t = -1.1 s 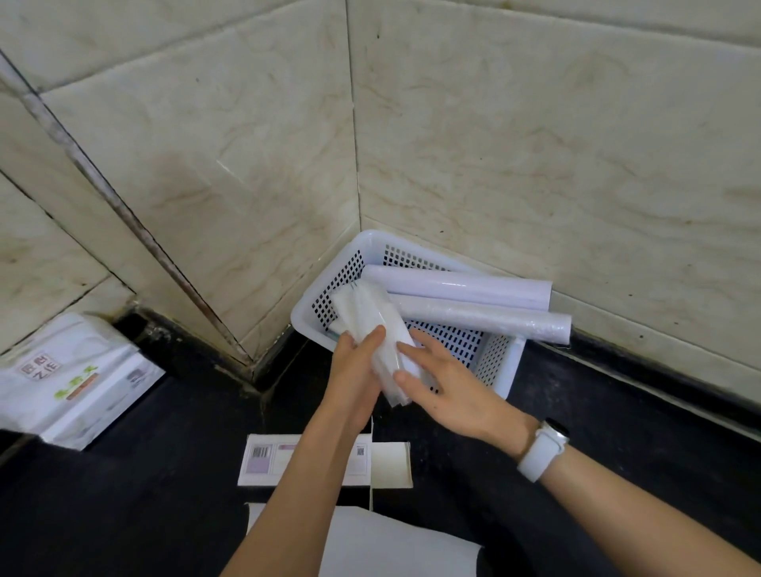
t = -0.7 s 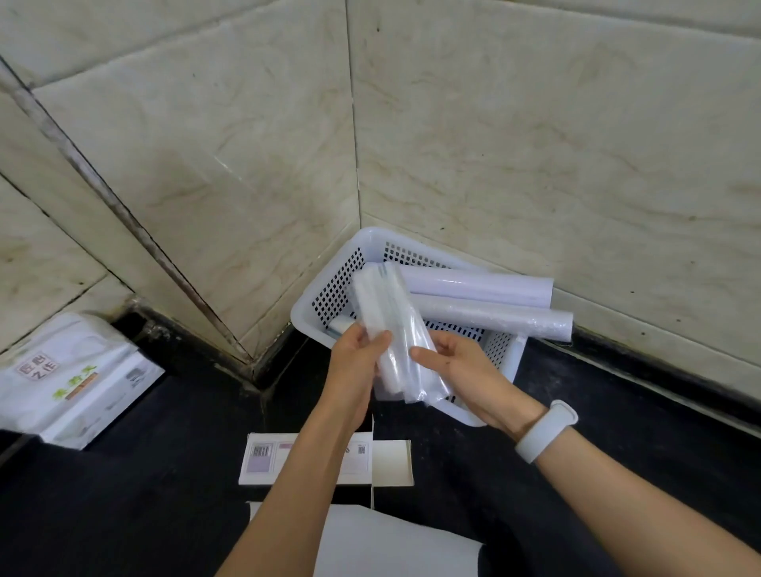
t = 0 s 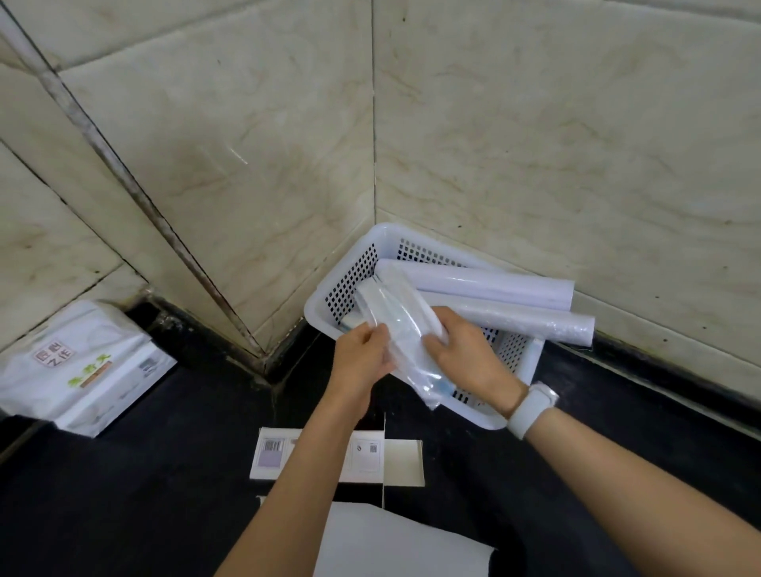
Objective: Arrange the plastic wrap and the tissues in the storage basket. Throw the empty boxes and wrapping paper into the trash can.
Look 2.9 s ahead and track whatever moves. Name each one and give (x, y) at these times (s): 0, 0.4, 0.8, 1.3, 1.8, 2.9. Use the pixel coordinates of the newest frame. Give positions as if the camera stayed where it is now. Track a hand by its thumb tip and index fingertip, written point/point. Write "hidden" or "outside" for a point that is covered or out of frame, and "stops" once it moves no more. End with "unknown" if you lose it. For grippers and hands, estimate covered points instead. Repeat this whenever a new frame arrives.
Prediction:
bundle of clear plastic bags: (404, 333) (375, 321) (380, 330) (390, 333) (390, 333) hidden
open purple and white carton: (323, 457) (323, 457) (323, 457) (323, 457) (339, 468) hidden
white wrapping paper: (380, 542) (380, 542) (380, 542) (380, 542) (370, 569) hidden
left hand: (387, 326)/(400, 329) (352, 342)/(334, 312) (351, 345)/(332, 312) (339, 420)/(322, 376) (343, 481)/(330, 428) unknown
right hand: (425, 328)/(417, 308) (393, 316)/(383, 292) (410, 346)/(376, 326) (411, 358)/(399, 331) outside/(437, 517) unknown

